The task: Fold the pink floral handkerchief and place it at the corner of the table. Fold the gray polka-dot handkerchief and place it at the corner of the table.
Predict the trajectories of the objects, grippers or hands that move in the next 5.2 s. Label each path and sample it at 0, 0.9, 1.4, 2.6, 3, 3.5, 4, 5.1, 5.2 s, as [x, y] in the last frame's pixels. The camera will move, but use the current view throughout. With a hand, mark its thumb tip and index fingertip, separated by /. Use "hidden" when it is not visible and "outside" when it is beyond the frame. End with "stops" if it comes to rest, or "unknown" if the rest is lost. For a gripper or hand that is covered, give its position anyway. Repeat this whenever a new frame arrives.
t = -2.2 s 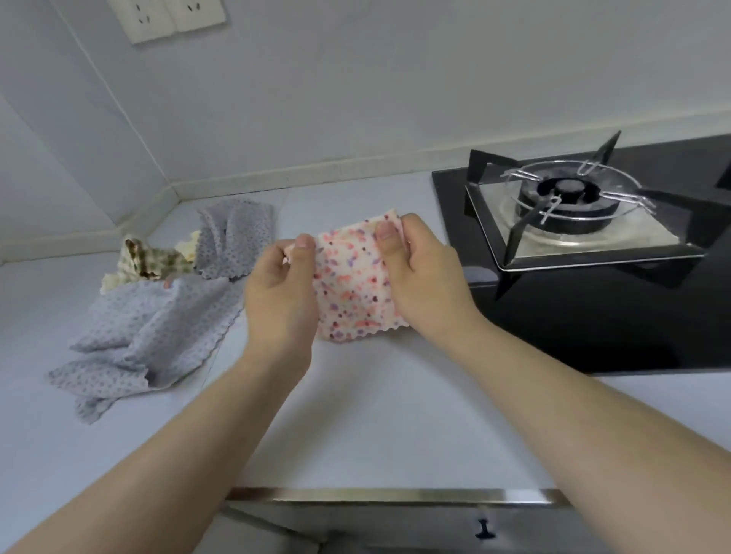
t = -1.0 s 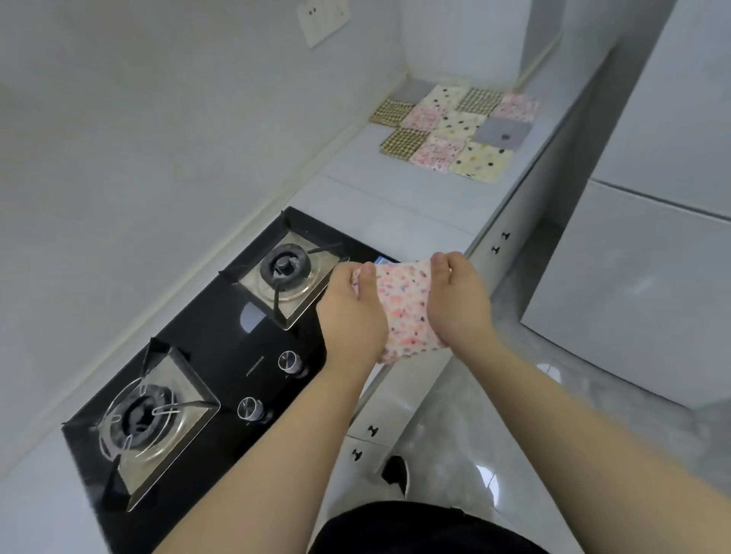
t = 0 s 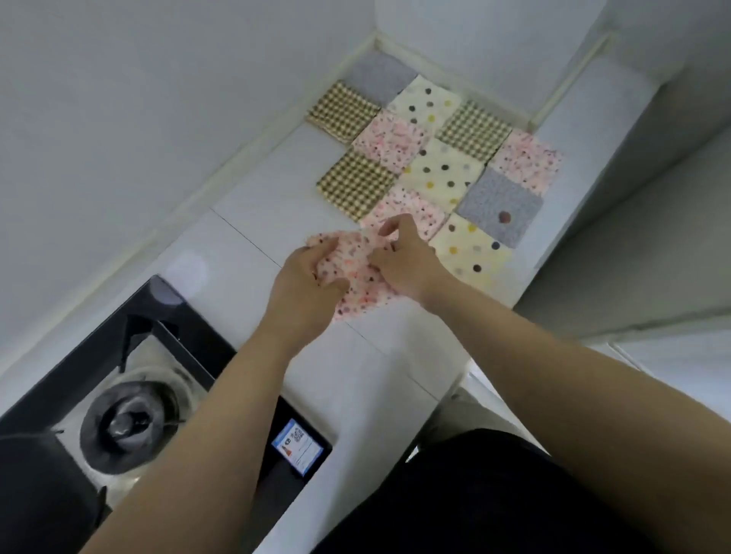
pink floral handkerchief: [355, 272] [307, 146] stops
left hand: [341, 281]/[333, 239] [303, 163]/[279, 143] [312, 169]/[294, 143] [308, 281]/[311, 268] [272, 399]/[285, 382] outside outside outside outside
right hand: [378, 250]/[379, 237] [333, 137]/[320, 133] [326, 135]/[313, 128] [352, 245]/[349, 252] [353, 364]/[345, 374] outside outside outside outside

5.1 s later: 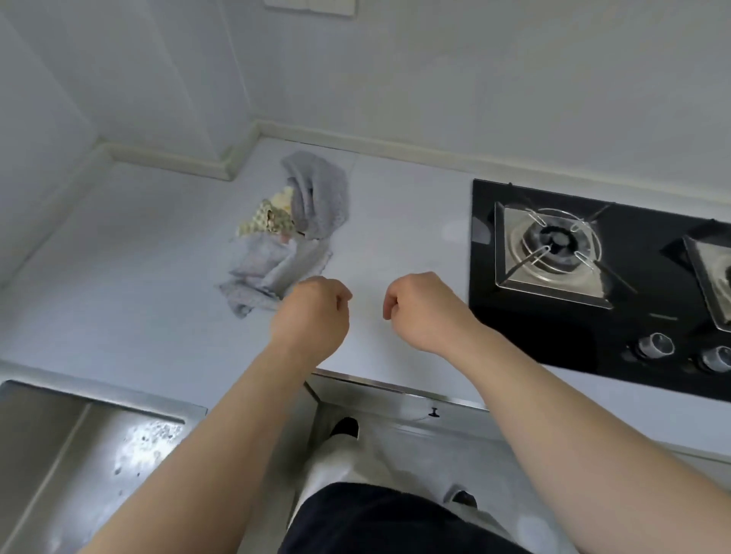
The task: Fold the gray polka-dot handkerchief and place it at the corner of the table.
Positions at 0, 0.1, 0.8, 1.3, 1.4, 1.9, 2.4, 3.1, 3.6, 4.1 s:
gray polka-dot handkerchief: [272, 270] [272, 270] [302, 288] [368, 327] [368, 325] [392, 302] [437, 405] [409, 297] [381, 322] [387, 310]
left hand: [337, 295]/[347, 289] [296, 306]/[312, 288] [277, 294]/[280, 286] [337, 254]/[316, 254] [349, 265]/[328, 270] [353, 277]/[347, 278] [419, 419]/[389, 398] [367, 284]/[361, 282] [336, 348]/[333, 347] [346, 291]/[344, 288]
right hand: [407, 307]/[389, 318] [379, 305]/[363, 314] [305, 300]/[304, 278] [372, 281]/[387, 277] [391, 285]/[398, 274] [449, 294]/[446, 283] [493, 423]/[494, 396] [490, 301]/[480, 294] [442, 371]/[431, 369] [447, 317]/[442, 307]

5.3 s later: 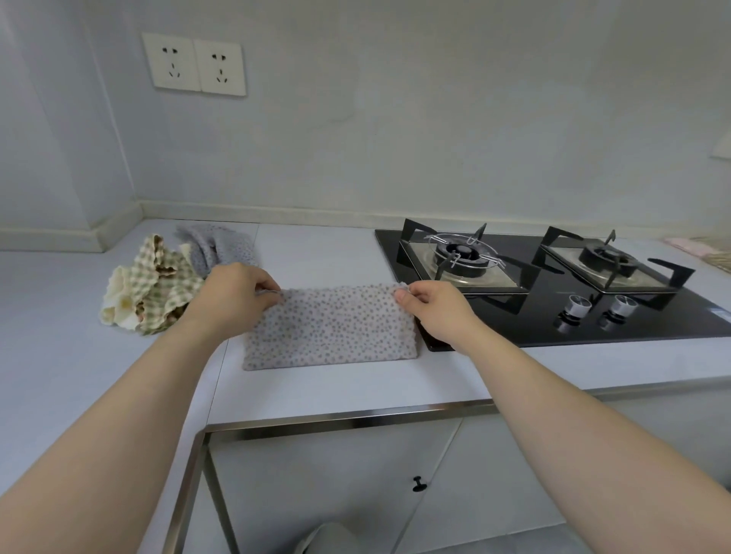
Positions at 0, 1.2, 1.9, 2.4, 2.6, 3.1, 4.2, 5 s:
gray polka-dot handkerchief: [331, 327] [344, 294] [351, 338] [346, 338] [356, 337] [352, 334] [313, 367] [317, 357]
left hand: [277, 290]/[274, 290] [289, 271]/[289, 270] [332, 324]/[314, 324] [327, 335]/[287, 304] [348, 332]/[318, 295] [379, 368]/[344, 311] [290, 297]/[282, 325] [295, 322]/[289, 323]
right hand: [398, 290]/[403, 310] [409, 277]/[404, 275] [390, 326]/[388, 331] [377, 321]/[387, 305] [398, 321]/[397, 314] [376, 300]/[378, 299] [283, 330]/[293, 333] [334, 332]/[341, 323]

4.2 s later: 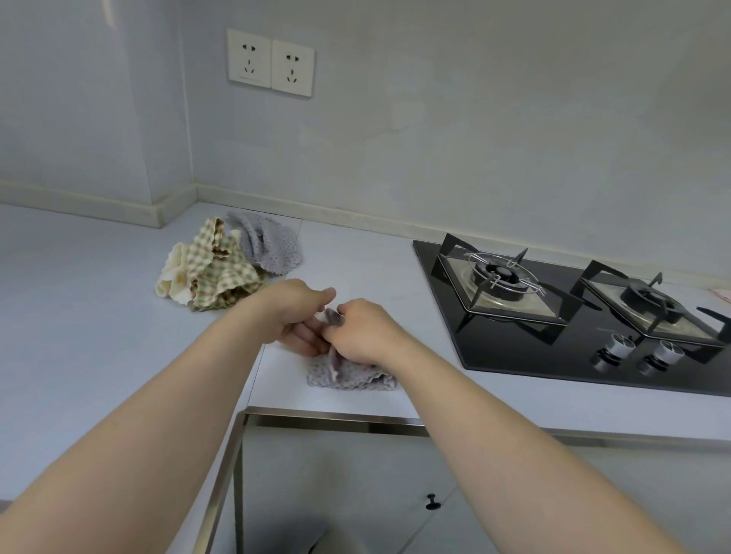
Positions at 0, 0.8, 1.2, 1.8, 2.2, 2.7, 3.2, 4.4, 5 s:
gray polka-dot handkerchief: [348, 366] [352, 357] [385, 338] [436, 329] [460, 340] [569, 381] [678, 369] outside outside
left hand: [336, 294]/[323, 320] [335, 319]/[329, 320] [381, 284]/[387, 276] [397, 279]/[405, 287] [442, 271]/[440, 273] [547, 313]/[547, 316] [655, 313]/[657, 314] outside outside
right hand: [326, 326]/[332, 329] [371, 335]/[379, 327] [419, 324]/[430, 323] [458, 277]/[484, 293] [499, 304]/[467, 319] [639, 344]/[602, 370] outside/[706, 364] outside outside

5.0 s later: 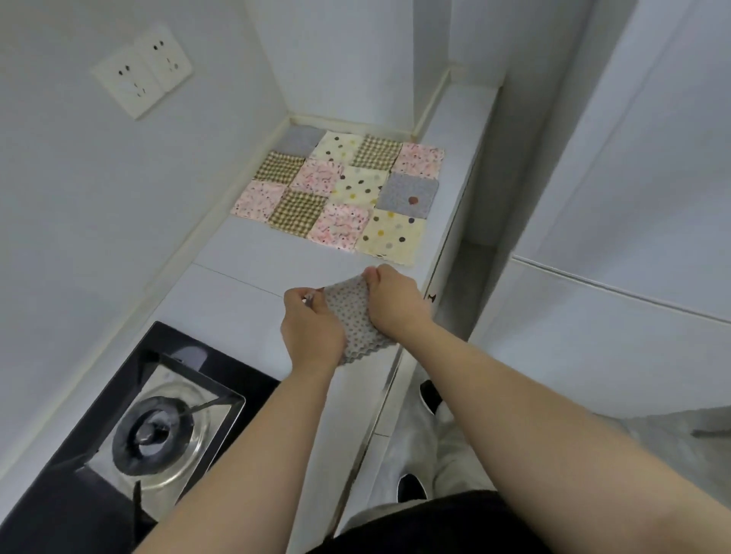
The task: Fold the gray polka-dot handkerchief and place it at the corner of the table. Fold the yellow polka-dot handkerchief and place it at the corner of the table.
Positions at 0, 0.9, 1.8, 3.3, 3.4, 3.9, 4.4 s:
gray polka-dot handkerchief: [355, 318] [326, 269] [311, 264] hidden hidden hidden hidden
left hand: [312, 292]/[314, 292] [307, 284]/[288, 283] [312, 296]/[305, 274] outside outside unknown
right hand: [378, 280]/[374, 272] [329, 241]/[323, 243] [332, 259]/[324, 263] outside outside outside outside

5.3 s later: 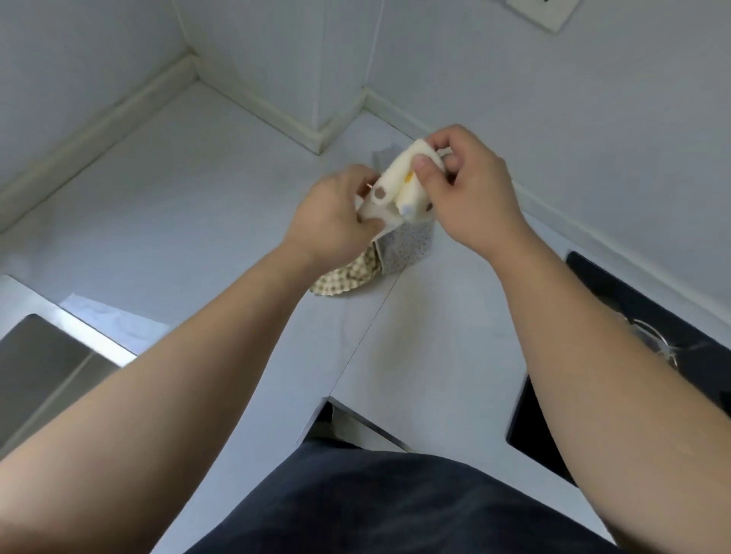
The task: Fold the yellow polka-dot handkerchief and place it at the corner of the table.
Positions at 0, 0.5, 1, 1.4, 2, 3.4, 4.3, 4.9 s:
yellow polka-dot handkerchief: [402, 185] [441, 284] [464, 330] [511, 421] [521, 489] [439, 375] [442, 368] [453, 387]
left hand: [379, 219]/[376, 185] [417, 255]/[430, 233] [441, 338]/[436, 328] [500, 393]/[474, 388] [486, 405]/[495, 408] [386, 391]/[385, 385] [410, 357]/[402, 318] [469, 436]/[453, 353]
right hand: [421, 156]/[425, 153] [456, 296]/[470, 237] [504, 303]/[485, 306] [567, 360]/[554, 379] [611, 425]/[596, 414] [492, 428]/[484, 415] [481, 386]/[500, 362] [512, 381]/[518, 375]

